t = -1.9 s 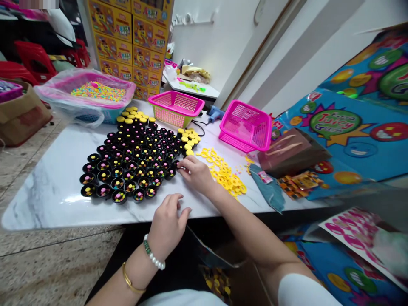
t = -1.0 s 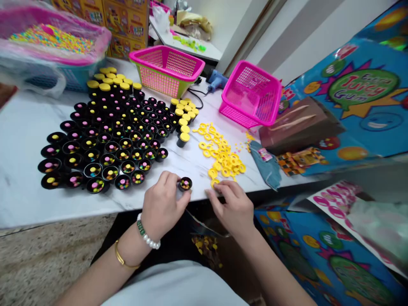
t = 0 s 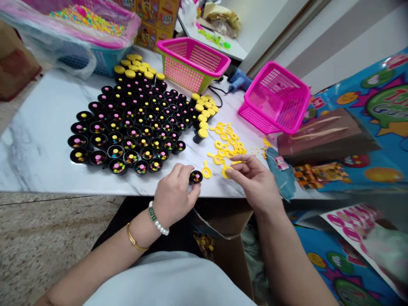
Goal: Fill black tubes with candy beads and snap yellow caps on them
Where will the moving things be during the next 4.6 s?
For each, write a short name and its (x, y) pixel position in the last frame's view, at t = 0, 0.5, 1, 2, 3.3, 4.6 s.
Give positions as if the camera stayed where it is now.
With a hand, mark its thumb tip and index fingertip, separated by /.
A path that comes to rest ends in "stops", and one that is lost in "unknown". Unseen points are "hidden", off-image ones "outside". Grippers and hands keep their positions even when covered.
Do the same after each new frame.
black candy tube: (196, 177) (197, 181) (197, 180) (196, 178) (194, 144) (194, 144)
yellow snap cap: (227, 172) (199, 179) (198, 178) (199, 176) (198, 140) (198, 140)
black candy tube: (180, 146) (180, 146) (180, 146) (180, 146) (180, 146) (192, 173)
left hand: (194, 181)/(195, 172) (194, 184)/(197, 177) (196, 183)/(196, 181) (201, 185)/(198, 171) (190, 181)/(192, 176) (190, 179)/(188, 160)
right hand: (225, 169)/(229, 161) (198, 178)/(203, 174) (198, 170)/(203, 173) (197, 168)/(203, 170) (210, 151)/(210, 152) (196, 176)/(193, 169)

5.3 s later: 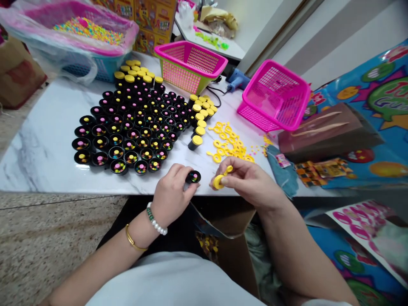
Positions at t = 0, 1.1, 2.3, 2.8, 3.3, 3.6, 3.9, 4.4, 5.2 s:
black candy tube: (194, 177) (192, 181) (193, 179) (194, 177) (196, 140) stops
yellow snap cap: (219, 181) (194, 178) (194, 178) (196, 173) (198, 136) stops
left hand: (195, 182)/(195, 172) (193, 184)/(194, 177) (194, 184)/(193, 177) (187, 182)/(190, 166) (186, 180)/(189, 169) (189, 181)/(191, 173) (189, 182)/(191, 179) (191, 183)/(193, 180) (189, 186)/(191, 174)
right hand: (213, 178)/(218, 176) (189, 168)/(198, 170) (192, 172)/(198, 170) (187, 178)/(194, 173) (187, 137)/(197, 139) (189, 147)/(200, 135) (188, 134)/(186, 135) (192, 128)/(194, 121) (191, 155)/(192, 160)

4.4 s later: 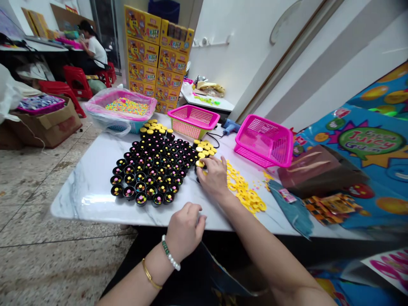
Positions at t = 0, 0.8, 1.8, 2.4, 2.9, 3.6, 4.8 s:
black candy tube: hidden (202, 187) (214, 207) (210, 209) (216, 205) (214, 209) (201, 180)
yellow snap cap: hidden hidden (229, 209) (217, 202) (217, 203) (216, 206) (204, 177)
left hand: (202, 216)/(203, 213) (201, 219)/(202, 207) (208, 216)/(210, 205) (205, 217)/(210, 205) (213, 207)/(210, 214) (212, 215)/(213, 209) (176, 205)/(177, 198)
right hand: (200, 167)/(201, 161) (201, 190)/(202, 194) (224, 209)/(220, 207) (210, 202)/(206, 203) (209, 201)/(213, 204) (209, 207)/(212, 204) (223, 217)/(228, 209)

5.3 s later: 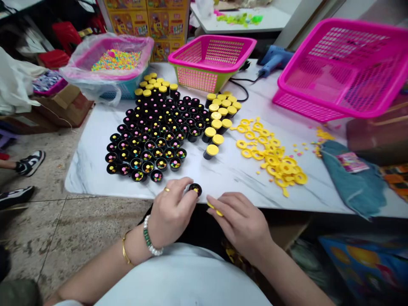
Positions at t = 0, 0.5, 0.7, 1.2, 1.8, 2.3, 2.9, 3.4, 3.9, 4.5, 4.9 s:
black candy tube: (195, 190) (202, 188) (203, 188) (206, 188) (206, 193) (206, 190) (207, 155) stops
yellow snap cap: (217, 211) (205, 188) (205, 186) (206, 185) (207, 191) (208, 186) (211, 151) stops
black candy tube: (175, 164) (175, 164) (175, 164) (175, 164) (175, 164) (175, 164) (175, 164) (179, 169) (207, 182) stops
yellow snap cap: hidden hidden hidden hidden hidden hidden hidden (293, 187) (260, 188) (235, 198) (211, 197)
yellow snap cap: hidden hidden hidden hidden hidden hidden hidden hidden (249, 182) (229, 175) (229, 175)
left hand: (193, 196)/(196, 195) (201, 190)/(203, 183) (200, 191)/(204, 184) (207, 186)/(205, 192) (210, 197)/(210, 193) (207, 195)/(204, 190) (173, 180)/(174, 166) (180, 179)/(181, 174) (207, 189)/(208, 185) stops
right hand: (216, 207)/(207, 197) (202, 183)/(200, 177) (201, 179)/(201, 179) (202, 178)/(212, 184) (200, 187)/(210, 184) (196, 196)/(204, 188) (210, 167)/(221, 156) (282, 187)/(287, 179) (256, 206)/(255, 186) (240, 201)/(238, 202) (212, 194)/(214, 186)

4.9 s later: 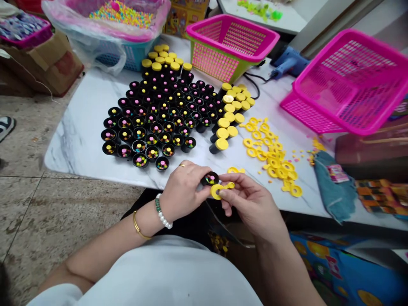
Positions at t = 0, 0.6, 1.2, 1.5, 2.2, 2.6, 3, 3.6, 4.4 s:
black candy tube: (211, 178) (210, 182) (214, 182) (213, 183) (214, 179) (215, 183) (211, 184) (207, 184) (207, 187)
yellow snap cap: (217, 191) (214, 182) (217, 180) (217, 182) (214, 174) (217, 182) (213, 182) stops
left hand: (212, 185)/(213, 177) (211, 184)/(214, 178) (215, 185)/(213, 182) (213, 186)/(211, 183) (218, 182)/(220, 189) (217, 192)/(220, 177) (210, 187)/(216, 179) (210, 184)/(209, 184) (210, 186)/(209, 183)
right hand: (220, 189)/(220, 181) (215, 173)/(217, 175) (216, 172)/(216, 174) (220, 175)/(221, 180) (220, 173)/(220, 180) (231, 173)/(221, 183) (210, 178)/(218, 179) (210, 178)/(216, 180) (204, 181)/(216, 179)

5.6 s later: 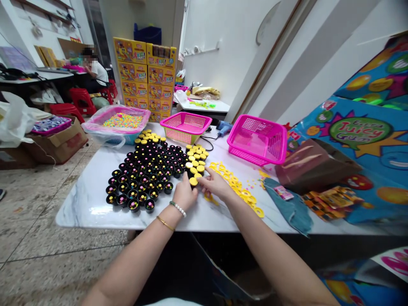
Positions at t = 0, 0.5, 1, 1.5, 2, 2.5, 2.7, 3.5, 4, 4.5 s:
black candy tube: (168, 187) (168, 187) (168, 186) (178, 190) (189, 206) (189, 206) (189, 207) (189, 207) (189, 206) (191, 196)
yellow snap cap: (208, 196) (208, 196) (191, 207) (192, 227) (192, 206) (192, 204) (191, 205) (191, 207) (192, 206) (193, 192)
left hand: (194, 188)/(189, 173) (194, 204)/(186, 182) (169, 194)/(169, 191) (177, 195)/(177, 197) (192, 211)/(192, 202) (192, 210)/(191, 206) (192, 210)/(192, 207) (194, 210)/(193, 201) (193, 211)/(193, 204) (189, 211)/(187, 190)
right hand: (195, 179)/(197, 170) (207, 192)/(208, 183) (190, 212)/(190, 202) (198, 230)/(192, 221) (194, 203)/(191, 199) (191, 202)/(193, 203) (189, 202)/(193, 203) (191, 202)/(197, 205) (186, 200)/(192, 201) (185, 193)/(193, 194)

